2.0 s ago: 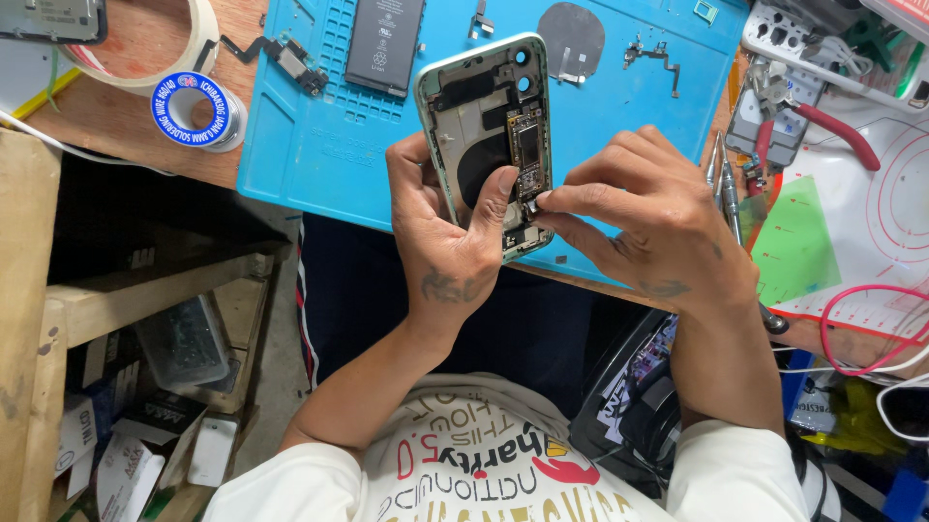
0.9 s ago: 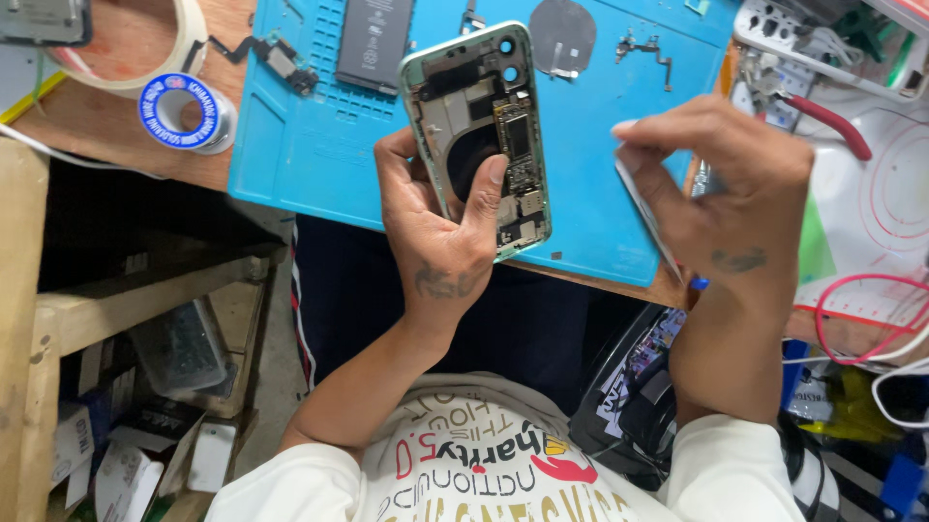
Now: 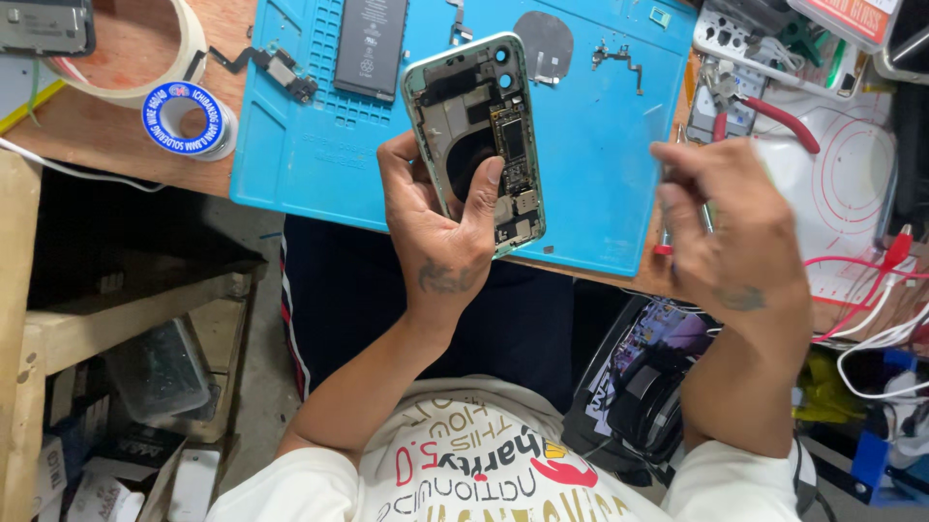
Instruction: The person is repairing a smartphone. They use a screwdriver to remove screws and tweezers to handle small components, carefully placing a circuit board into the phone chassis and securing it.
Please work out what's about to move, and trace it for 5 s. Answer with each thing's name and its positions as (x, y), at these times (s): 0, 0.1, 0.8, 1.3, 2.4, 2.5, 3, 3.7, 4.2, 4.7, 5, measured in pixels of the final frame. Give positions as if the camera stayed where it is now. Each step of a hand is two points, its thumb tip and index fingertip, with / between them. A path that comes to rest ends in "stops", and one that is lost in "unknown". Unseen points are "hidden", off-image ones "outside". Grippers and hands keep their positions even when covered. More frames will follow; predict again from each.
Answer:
mint green phone chassis: (476, 148) (474, 149) (482, 152) (487, 151) (489, 148) (489, 150) (492, 149) (491, 152) (494, 155) (494, 147) (498, 148)
metal tweezers: (662, 162) (740, 173) (651, 195) (665, 166) (666, 195) (665, 204) (664, 197) (666, 208) (660, 215) (620, 179) (574, 151)
phone circuit board: (512, 154) (513, 154) (521, 156) (527, 159) (529, 155) (529, 156) (530, 157) (530, 159) (532, 163) (529, 146) (534, 141)
left hand: (499, 166)/(449, 139) (499, 167)/(450, 140) (509, 167)/(457, 138) (514, 169)/(462, 139) (517, 166)/(459, 139) (517, 171)/(462, 140) (518, 171)/(463, 141) (518, 170)/(462, 143) (519, 184)/(462, 155) (503, 184)/(455, 121) (506, 187)/(465, 127)
right hand: (657, 193)/(667, 163) (681, 171)/(704, 166) (600, 191)/(644, 175) (618, 170)/(658, 156) (622, 194)/(667, 180) (621, 200)/(666, 186) (617, 197)/(660, 186) (619, 203)/(666, 188) (616, 209)/(662, 195) (593, 184)/(600, 178) (522, 175)/(560, 136)

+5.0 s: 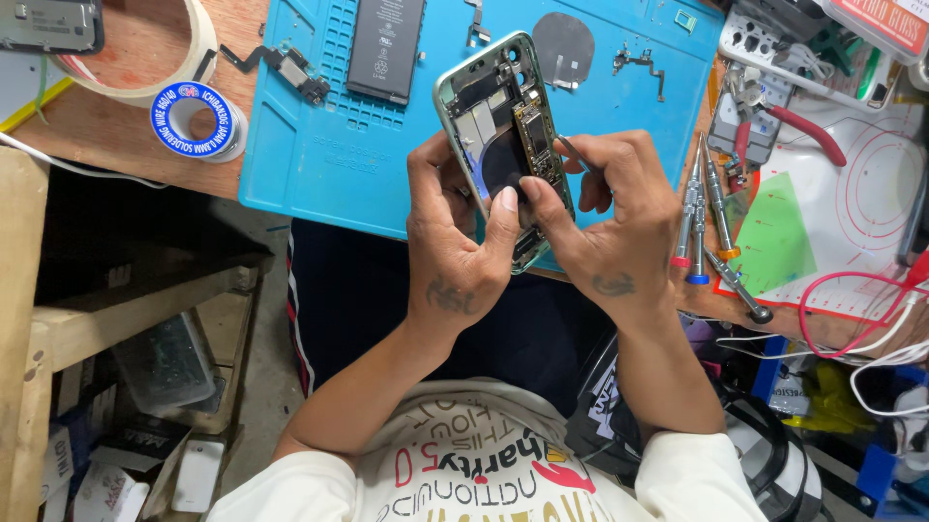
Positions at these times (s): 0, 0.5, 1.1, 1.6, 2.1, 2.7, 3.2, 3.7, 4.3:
mint green phone chassis: (502, 154) (502, 154) (504, 150) (503, 148) (493, 175) (505, 181) (513, 193) stops
metal tweezers: (581, 160) (543, 191) (595, 155) (593, 159) (575, 175) (736, 145) (687, 149) (675, 133) (687, 168)
phone circuit board: (540, 148) (539, 142) (543, 141) (541, 144) (534, 172) (544, 181) (553, 198) stops
left hand: (510, 195)/(469, 131) (515, 199)/(474, 132) (516, 198)/(478, 138) (503, 199)/(467, 138) (514, 166)/(512, 161) (526, 172)/(521, 157) (540, 187)/(532, 167) stops
right hand: (527, 182)/(567, 143) (535, 176)/(547, 152) (538, 166)/(571, 147) (537, 177)/(576, 147) (529, 194)/(561, 158) (709, 154)/(678, 139) (671, 151)/(677, 140) (676, 131)/(666, 134) (666, 167)/(683, 153)

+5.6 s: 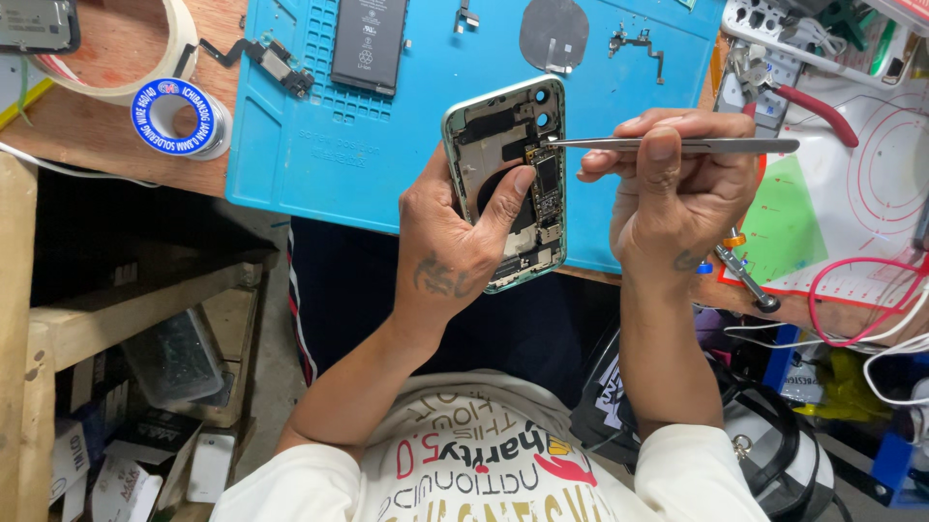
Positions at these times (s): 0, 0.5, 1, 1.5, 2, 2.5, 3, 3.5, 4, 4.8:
metal tweezers: (672, 145) (665, 138) (661, 136) (697, 142) (623, 156) (589, 163) (579, 179) (572, 192) (564, 183) (564, 165)
phone circuit board: (546, 188) (544, 189) (548, 195) (550, 194) (545, 180) (547, 170) (544, 166) stops
left hand: (530, 172)/(515, 145) (523, 171)/(521, 148) (532, 172)/(520, 145) (537, 170)/(521, 152) (509, 169)/(506, 160) (509, 169)/(502, 158) (511, 169)/(503, 164) stops
right hand: (663, 143)/(665, 143) (669, 133)/(666, 135) (669, 125)/(659, 136) (712, 136)/(693, 138) (549, 166)/(590, 152) (536, 159)/(571, 153) (531, 157)/(565, 154) (533, 157)/(559, 139) (533, 160)/(537, 126) (545, 151)/(546, 128)

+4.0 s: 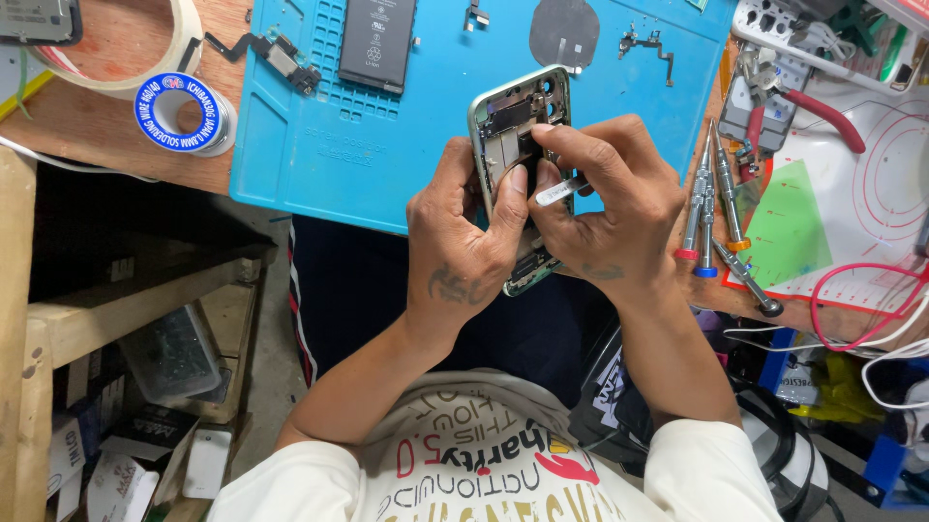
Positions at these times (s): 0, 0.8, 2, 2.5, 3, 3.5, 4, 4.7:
mint green phone chassis: (523, 180) (522, 179) (511, 157) (521, 160) (526, 159) (524, 162) (522, 163) (502, 174)
metal tweezers: (570, 186) (571, 167) (648, 171) (593, 172) (597, 150) (604, 150) (612, 144) (608, 164)
phone circuit board: (553, 165) (553, 163) (542, 145) (551, 147) (554, 149) (555, 149) (556, 151) (546, 182)
left hand: (522, 172)/(515, 160) (523, 171)/(512, 165) (498, 167)/(477, 133) (510, 177)/(487, 151) (516, 179)/(491, 154) (515, 179)/(490, 154) (516, 178)/(490, 156) (533, 173)/(491, 131)
right hand: (539, 162)/(544, 128) (551, 153)/(553, 130) (565, 181)/(607, 149) (531, 168)/(570, 136) (537, 156)/(572, 131) (545, 152)/(575, 134) (540, 153)/(596, 130) (557, 170)/(556, 155)

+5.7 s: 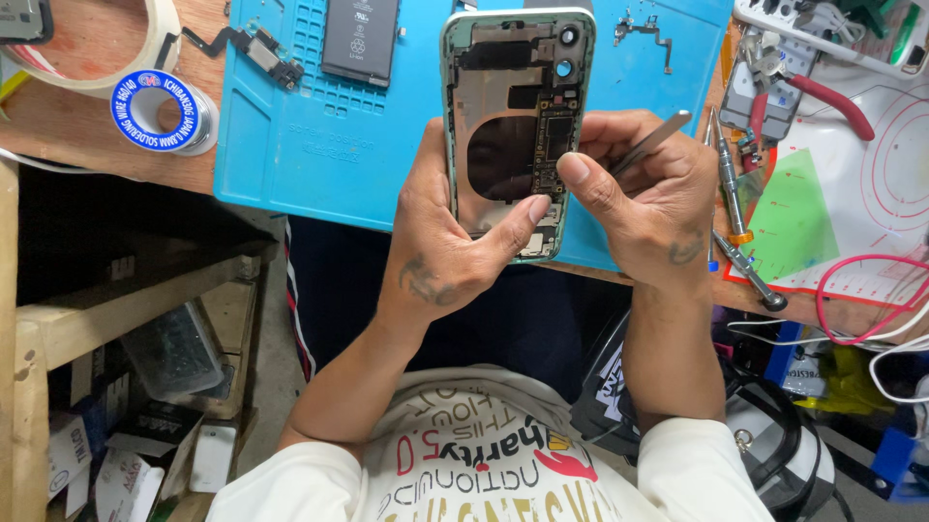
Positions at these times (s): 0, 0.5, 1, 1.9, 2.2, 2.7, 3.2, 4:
metal tweezers: (639, 154) (754, 232) (664, 259) (651, 252) stops
left hand: (539, 204)/(508, 132) (538, 204)/(497, 138) stops
right hand: (571, 165)/(573, 130) (765, 253)/(718, 199) (617, 237)/(637, 228) (601, 216)/(620, 218) (601, 214)/(619, 216) (600, 215)/(621, 217) (602, 214)/(623, 216) (598, 222)/(616, 221)

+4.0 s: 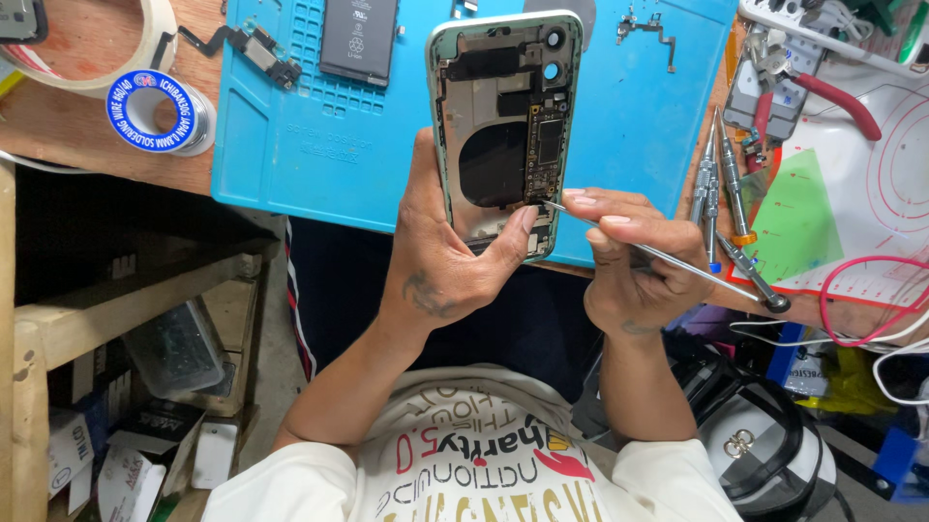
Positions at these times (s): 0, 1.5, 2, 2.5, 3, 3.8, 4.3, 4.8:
metal tweezers: (653, 251) (653, 244) (655, 243) (655, 244) (694, 241) (647, 193) (627, 198) (626, 197)
left hand: (531, 213)/(489, 143) (533, 214)/(492, 138) (532, 216)/(492, 139) (517, 221)/(489, 146) (529, 223)/(484, 131) (512, 213)/(486, 131) (494, 208)/(485, 121) (509, 210)/(488, 121)
right hand: (596, 223)/(614, 222) (596, 216)/(618, 215) (601, 221)/(623, 217) (600, 227)/(621, 219) (652, 234)/(666, 214) (633, 215)/(651, 193) (623, 214)/(640, 189) (621, 214)/(642, 193)

